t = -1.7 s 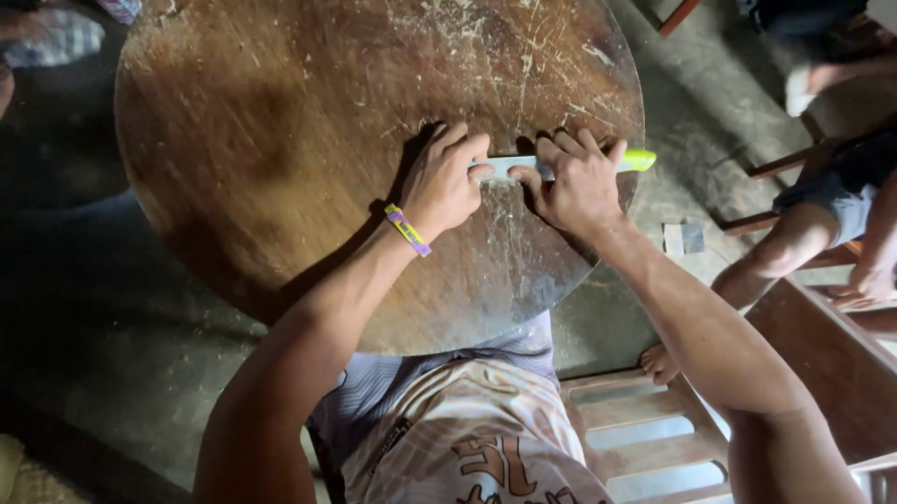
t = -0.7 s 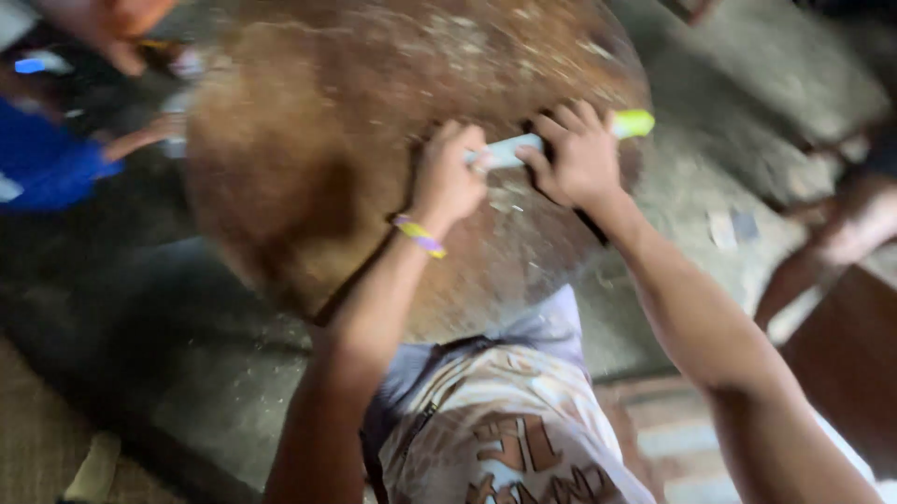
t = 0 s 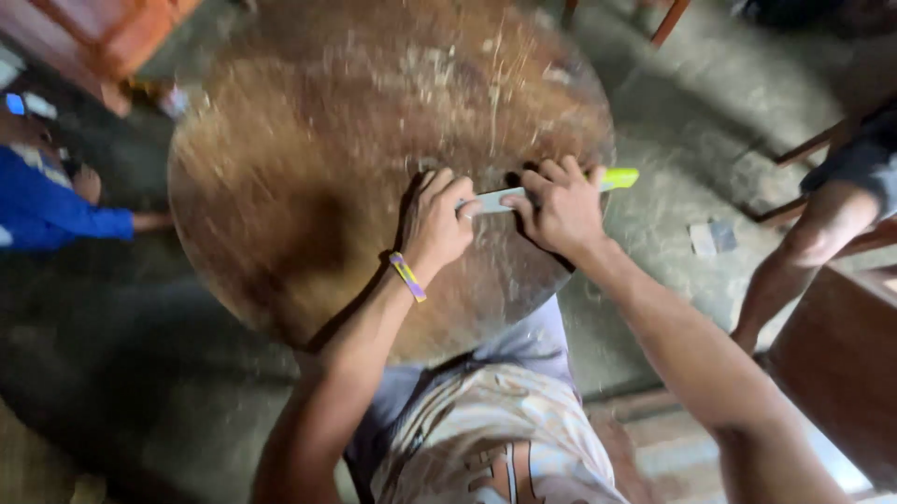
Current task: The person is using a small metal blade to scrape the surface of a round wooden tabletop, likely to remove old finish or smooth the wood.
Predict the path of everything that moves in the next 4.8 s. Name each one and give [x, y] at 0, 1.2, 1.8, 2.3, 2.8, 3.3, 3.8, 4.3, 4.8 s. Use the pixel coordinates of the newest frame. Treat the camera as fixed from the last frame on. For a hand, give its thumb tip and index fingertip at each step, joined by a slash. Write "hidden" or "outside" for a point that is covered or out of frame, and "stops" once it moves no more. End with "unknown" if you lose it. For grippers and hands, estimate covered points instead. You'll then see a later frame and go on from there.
knife with lime-green handle: [520, 197] [515, 198] [526, 176] [513, 185] [525, 232] [532, 241] [518, 212] [521, 220] [531, 247]
left hand: [476, 208]/[462, 210] [471, 197]/[457, 200] [473, 176]/[460, 171] [477, 177]/[469, 173] [489, 223]/[479, 218] [495, 229]/[486, 225] [480, 203]/[472, 199] [482, 205]/[473, 205] [492, 239]/[477, 233]
right hand: [505, 200]/[527, 192] [504, 203]/[528, 190] [515, 182]/[551, 165] [512, 194]/[529, 183] [521, 238]/[541, 221] [527, 248]/[543, 224] [509, 224]/[526, 202] [533, 234]/[546, 242] [522, 258]/[547, 249]

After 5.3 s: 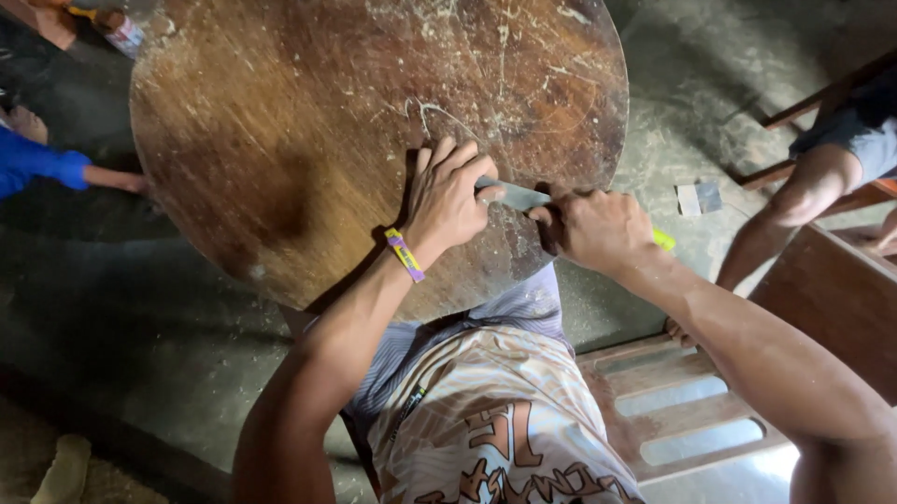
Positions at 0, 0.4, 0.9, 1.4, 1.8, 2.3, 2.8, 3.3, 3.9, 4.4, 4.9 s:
knife with lime-green handle: [541, 202] [545, 201] [543, 217] [544, 230] [541, 221] [547, 246] [543, 245] [540, 229] [537, 194] [560, 187] [761, 189]
left hand: [505, 191]/[485, 185] [509, 193]/[487, 190] [505, 205]/[488, 200] [506, 211]/[493, 207] [506, 204]/[491, 201] [507, 226]/[497, 225] [510, 225]/[496, 222] [507, 215]/[494, 218] [499, 180]/[490, 181] [494, 184]/[479, 133] [653, 357]/[688, 279]
right hand: [534, 211]/[553, 205] [533, 215]/[558, 212] [537, 229]/[557, 221] [537, 238]/[559, 232] [537, 233]/[560, 225] [544, 260]/[557, 244] [543, 255]/[563, 248] [544, 252]/[559, 237] [545, 216]/[553, 199] [560, 202]/[581, 198] [748, 207]/[738, 222]

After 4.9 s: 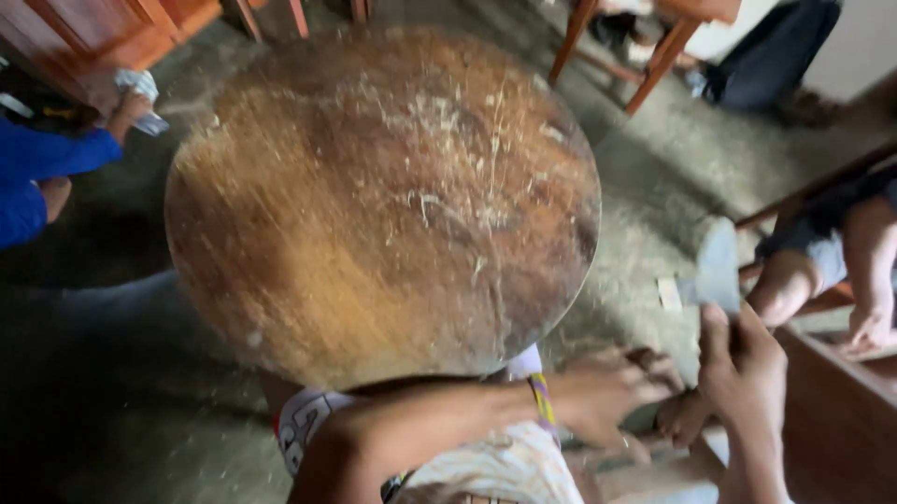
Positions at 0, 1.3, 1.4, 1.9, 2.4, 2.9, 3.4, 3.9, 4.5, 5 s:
knife with lime-green handle: [720, 297] [557, 256] [566, 256] [661, 312] [558, 290] [605, 309] [618, 339] [650, 295] [572, 256] [519, 228]
left hand: [637, 454]/[665, 376] [380, 138]/[307, 110] [426, 139]/[354, 101] [684, 250]/[700, 207] [406, 122]/[349, 90] [622, 284]/[619, 239] [454, 200]/[413, 152] [602, 424]/[633, 377] [490, 248]/[470, 193] [479, 209]/[485, 189]
right hand: [711, 311]/[705, 325] [539, 262]/[574, 268] [541, 257]/[576, 266] [627, 293]/[644, 316] [527, 300]/[565, 299] [572, 311]/[606, 319] [589, 333]/[616, 343] [614, 294]/[643, 300] [539, 257]/[563, 254] [518, 231]/[538, 245]

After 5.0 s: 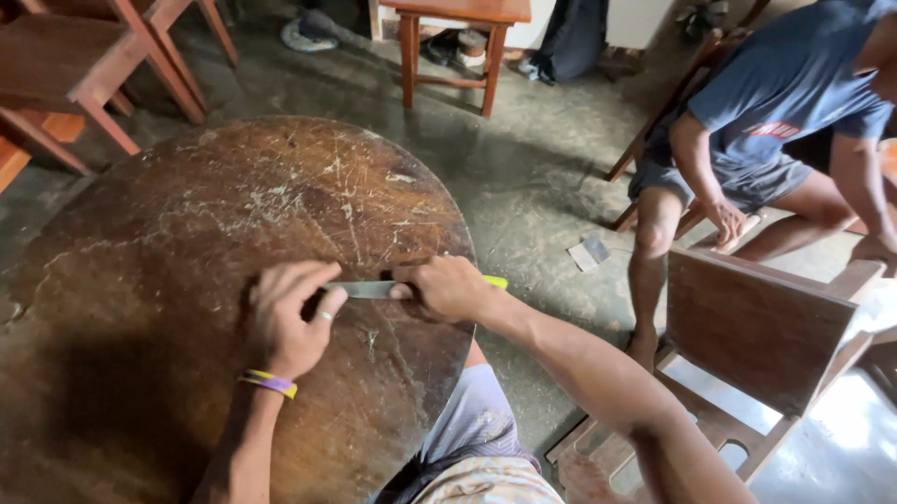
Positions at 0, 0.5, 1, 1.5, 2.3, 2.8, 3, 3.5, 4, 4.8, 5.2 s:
knife with lime-green handle: [388, 290] [338, 232] [333, 202] [322, 220] [343, 255] [385, 305] [395, 308] [392, 329] [383, 320] stops
left hand: [340, 289]/[338, 267] [298, 242]/[300, 240] [286, 222]/[284, 223] [274, 239]/[276, 242] [300, 274]/[291, 280] [335, 321]/[331, 321] [327, 308]/[325, 307] [316, 305]/[314, 299] stops
right hand: [386, 295]/[416, 296] [344, 233]/[351, 212] [317, 212]/[343, 194] [310, 229]/[339, 217] [334, 271]/[366, 256] [377, 319]/[409, 304] [378, 329]/[411, 315] [374, 339]/[397, 314] [366, 340]/[398, 319] [367, 335]/[397, 316] [367, 332]/[399, 316]

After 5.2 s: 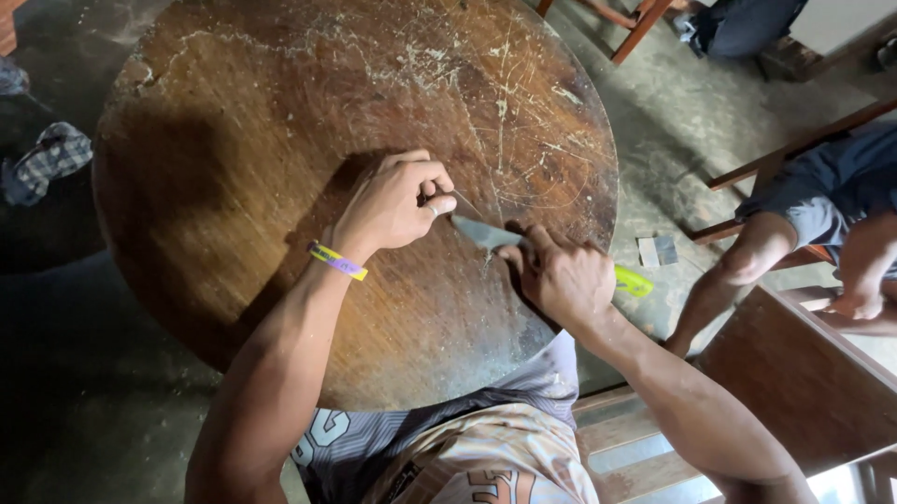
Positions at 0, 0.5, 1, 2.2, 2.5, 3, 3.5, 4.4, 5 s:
knife with lime-green handle: [516, 241] [516, 250] [503, 257] [524, 238] [527, 251] [549, 260] [542, 162] [481, 67] [486, 73]
left hand: [448, 205]/[448, 197] [450, 199]/[448, 188] [495, 232]/[490, 192] [453, 233]/[452, 240] [477, 250]/[476, 248] [489, 255]/[486, 252] [485, 159]/[490, 163] [432, 72]/[438, 73] [438, 73]/[441, 76]
right hand: [498, 250]/[530, 246] [491, 255]/[526, 251] [482, 263]/[513, 247] [519, 253]/[534, 226] [524, 255]/[542, 242] [548, 263]/[560, 250] [536, 173]/[544, 143] [466, 71]/[487, 59] [469, 78]/[502, 77]

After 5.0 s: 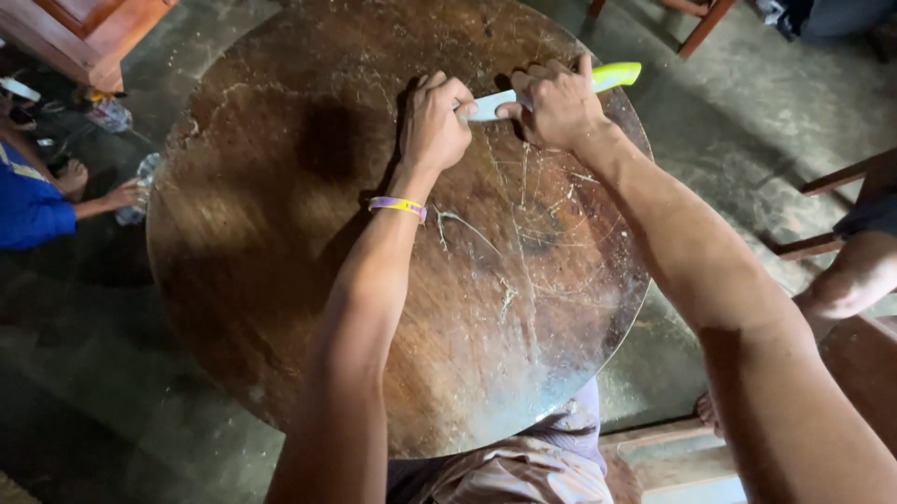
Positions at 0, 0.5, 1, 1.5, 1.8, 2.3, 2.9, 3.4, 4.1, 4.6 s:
knife with lime-green handle: [513, 102] [514, 107] [513, 109] [510, 116] [503, 100] [500, 100] [506, 105] [515, 123] [508, 109] [508, 115]
left hand: [462, 107]/[464, 110] [460, 113]/[465, 114] [462, 113]/[466, 116] [467, 122]/[465, 125] [462, 106]/[460, 107] [460, 98]/[454, 102] [464, 112]/[460, 109] [470, 130]/[468, 129] [466, 113]/[462, 112] [463, 122]/[460, 120]
right hand: [495, 109]/[531, 104] [507, 117]/[529, 107] [506, 120]/[520, 99] [502, 129]/[525, 116] [496, 111]/[517, 101] [484, 107]/[513, 96] [499, 114]/[524, 110] [506, 132]/[523, 119] [496, 119]/[517, 107] [508, 133]/[524, 123]

